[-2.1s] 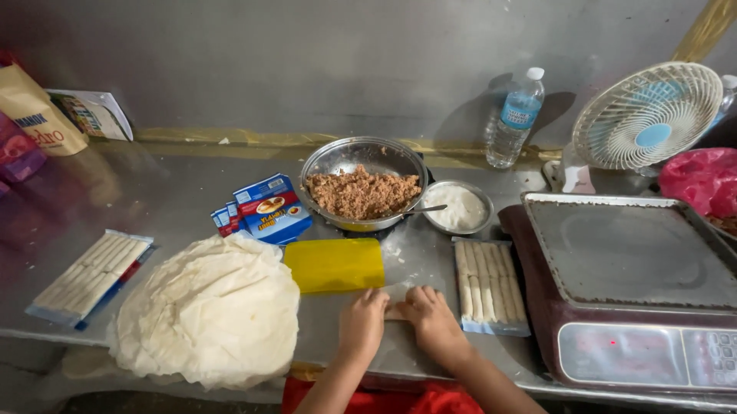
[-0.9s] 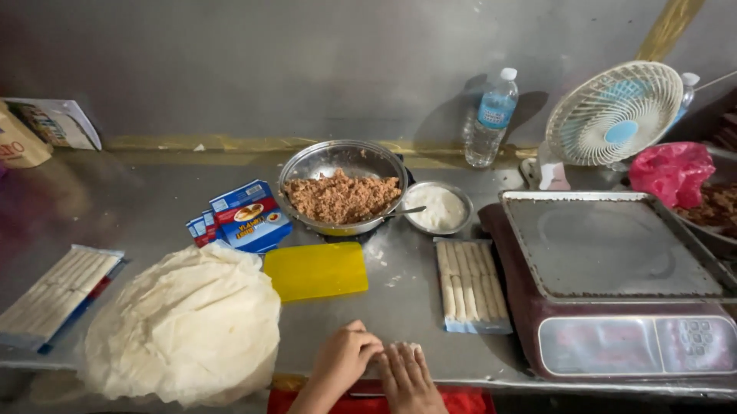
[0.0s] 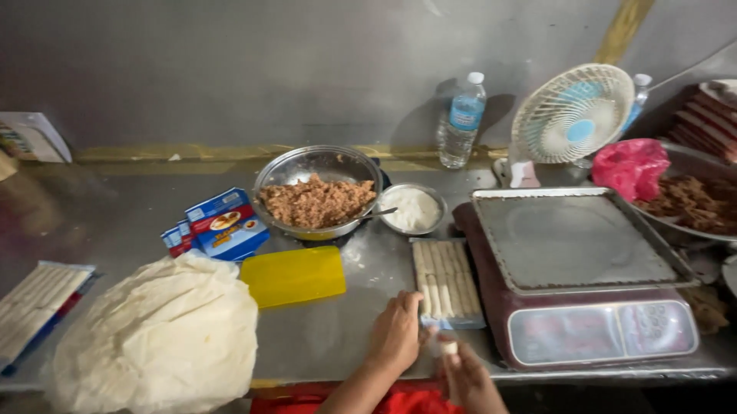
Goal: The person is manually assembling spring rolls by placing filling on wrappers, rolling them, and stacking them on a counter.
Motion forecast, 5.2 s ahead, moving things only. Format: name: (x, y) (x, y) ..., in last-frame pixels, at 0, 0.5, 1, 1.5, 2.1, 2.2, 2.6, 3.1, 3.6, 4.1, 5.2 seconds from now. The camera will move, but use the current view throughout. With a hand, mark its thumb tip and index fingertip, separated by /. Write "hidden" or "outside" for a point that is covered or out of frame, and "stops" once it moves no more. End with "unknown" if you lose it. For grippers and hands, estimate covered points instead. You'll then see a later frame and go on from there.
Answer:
clear plastic pack of spring rolls: (447, 283) (406, 292) (395, 302) (394, 296) (392, 300) (392, 300) (392, 300) (392, 300) (394, 299) (394, 300) (394, 316)
long spring roll: (449, 352) (426, 356) (401, 361) (408, 335) (458, 370) (454, 370) (434, 362) (436, 383) (415, 365) (415, 360) hidden
short spring roll: hidden hidden hidden hidden (364, 297) (327, 265) (308, 261) stops
left hand: (428, 324)/(418, 306) (380, 339)/(383, 341) (381, 343)/(380, 347) (389, 343)/(385, 347) (362, 309)/(360, 299) (340, 278)/(312, 249) (410, 366)/(422, 363) (407, 390)/(397, 363) (393, 361)/(388, 360) (390, 361)/(386, 361) (409, 383)/(407, 385)
right hand: (451, 353)/(440, 342) (427, 344)/(431, 307) (401, 363)/(392, 340) (402, 343)/(408, 336) (443, 389)/(441, 368) (443, 382)/(437, 375) (448, 368)/(440, 342) (436, 390)/(429, 384) (426, 372)/(425, 372) (425, 364)/(419, 367) (422, 335)/(429, 330)

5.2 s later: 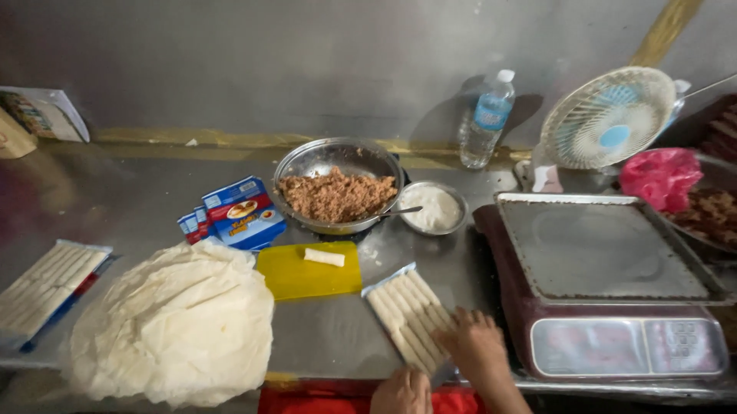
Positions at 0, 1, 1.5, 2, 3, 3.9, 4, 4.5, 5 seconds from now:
clear plastic pack of spring rolls: (410, 319) (602, 248) (602, 248) (596, 234) (439, 313) stops
spring roll wrapper: hidden hidden hidden hidden (312, 361) (392, 325) (392, 325) (376, 333) (384, 340)
left hand: (422, 387)/(420, 389) (414, 403)/(405, 398) (416, 405)/(406, 393) (415, 404)/(405, 392) (312, 329)/(316, 332) (339, 351)/(329, 338) (357, 360)/(344, 338) (371, 357)/(358, 321) (309, 292)/(317, 277)
right hand: (437, 339)/(444, 334) (703, 245)/(694, 225) (692, 241)/(687, 222) (623, 240)/(630, 242) (382, 353)/(386, 286) (437, 241)/(422, 230) (439, 241)/(420, 229) (378, 311)/(382, 281) (392, 215)/(386, 206)

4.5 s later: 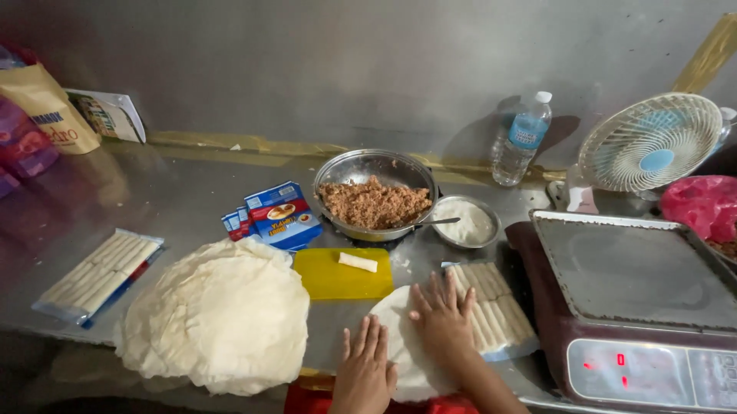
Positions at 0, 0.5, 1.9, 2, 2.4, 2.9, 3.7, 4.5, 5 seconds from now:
spring roll wrapper: (405, 339) (414, 346) (414, 346) (424, 345) (418, 343) (417, 343) (417, 346) (417, 344) (412, 326)
metal fork: (438, 222) hidden (433, 283) (434, 336) (439, 359) (444, 365) (450, 360) (402, 225) (439, 230)
left hand: (398, 363)/(387, 326) (340, 294)/(348, 281) (371, 318)/(357, 279) (410, 364)/(398, 305) (421, 382)/(409, 323) (419, 387)/(386, 325) (424, 395)/(428, 320) (394, 372)/(397, 368) (405, 354)/(414, 338)
right hand: (408, 318)/(412, 288) (425, 224)/(420, 215) (474, 269)/(450, 277) (475, 320)/(452, 328) (490, 353)/(468, 357) (496, 360)/(471, 363) (484, 387)/(475, 375) (418, 235)/(405, 227) (425, 366)/(413, 351)

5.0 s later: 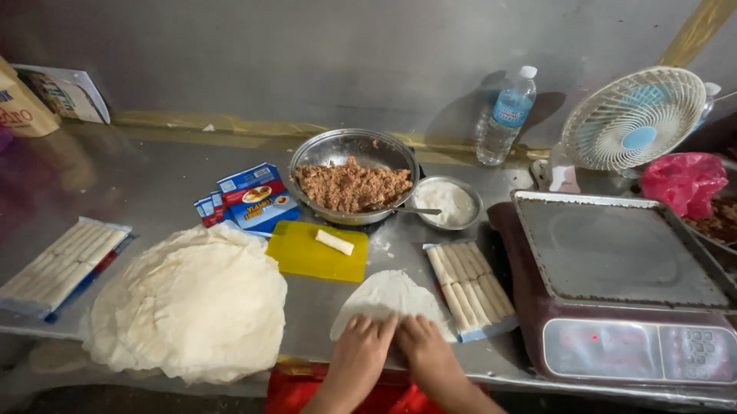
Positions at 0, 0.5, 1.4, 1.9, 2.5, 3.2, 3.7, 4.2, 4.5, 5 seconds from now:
spring roll wrapper: (391, 308) (392, 310) (393, 307) (394, 302) (391, 293) (386, 294) (385, 280) (392, 306) (397, 323) (489, 371)
left hand: (384, 336)/(393, 320) (402, 339)/(412, 326) (389, 353)/(391, 325) (385, 319)/(380, 312) (375, 301)/(377, 303) (377, 292)/(376, 299) (381, 286)/(376, 282) (381, 269)/(382, 265) (401, 323)/(398, 309) (464, 333)/(460, 331)
right hand: (404, 347)/(393, 332) (441, 357)/(435, 339) (408, 339)/(409, 331) (407, 327)/(400, 322) (389, 316)/(383, 308) (387, 292)/(393, 293) (387, 278)/(387, 280) (396, 278)/(389, 258) (411, 333)/(405, 327) (492, 372)/(487, 357)

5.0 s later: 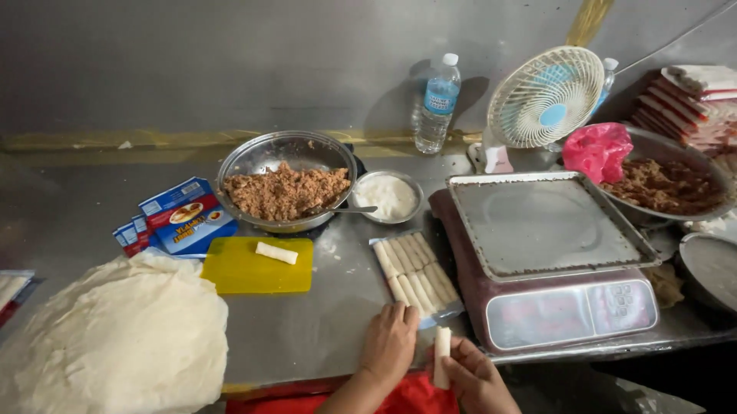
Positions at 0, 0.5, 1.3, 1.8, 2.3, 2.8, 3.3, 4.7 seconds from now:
clear plastic pack of spring rolls: (416, 277) (370, 310) (361, 307) (361, 311) (361, 311) (364, 306) (362, 297) (538, 222)
spring roll wrapper: (442, 356) (414, 378) (394, 345) (463, 366) (429, 370) (418, 375) hidden hidden
short spring roll: hidden hidden hidden (339, 297) (246, 239) stops
left hand: (415, 324)/(412, 322) (376, 365)/(373, 374) (369, 351)/(355, 318) (336, 310)/(336, 280) (408, 377)/(419, 362) (386, 375)/(369, 324) (370, 351)/(368, 353) (371, 379)/(369, 362)
right hand: (445, 358)/(440, 343) (411, 384)/(409, 350) (389, 350)/(395, 349) (448, 381)/(443, 370) (439, 384)/(425, 346) (430, 389)/(422, 383) (385, 350)/(387, 348) (603, 218)/(597, 205)

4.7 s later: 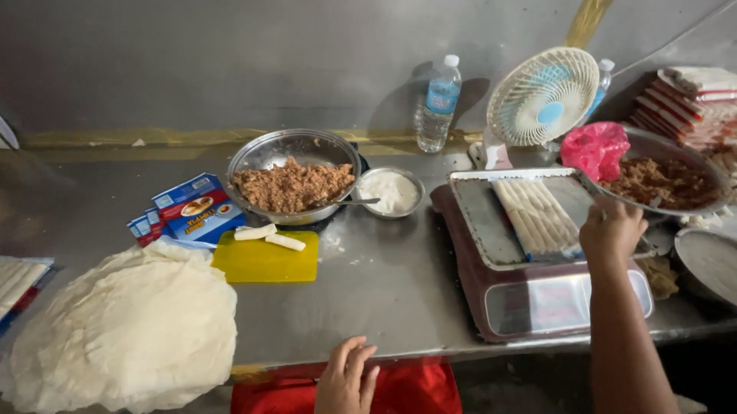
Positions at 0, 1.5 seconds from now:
clear plastic pack of spring rolls: (537, 217) (310, 309)
left hand: (375, 365)/(373, 349) (330, 339)/(315, 320)
right hand: (599, 212)/(593, 201) (289, 333)/(323, 328)

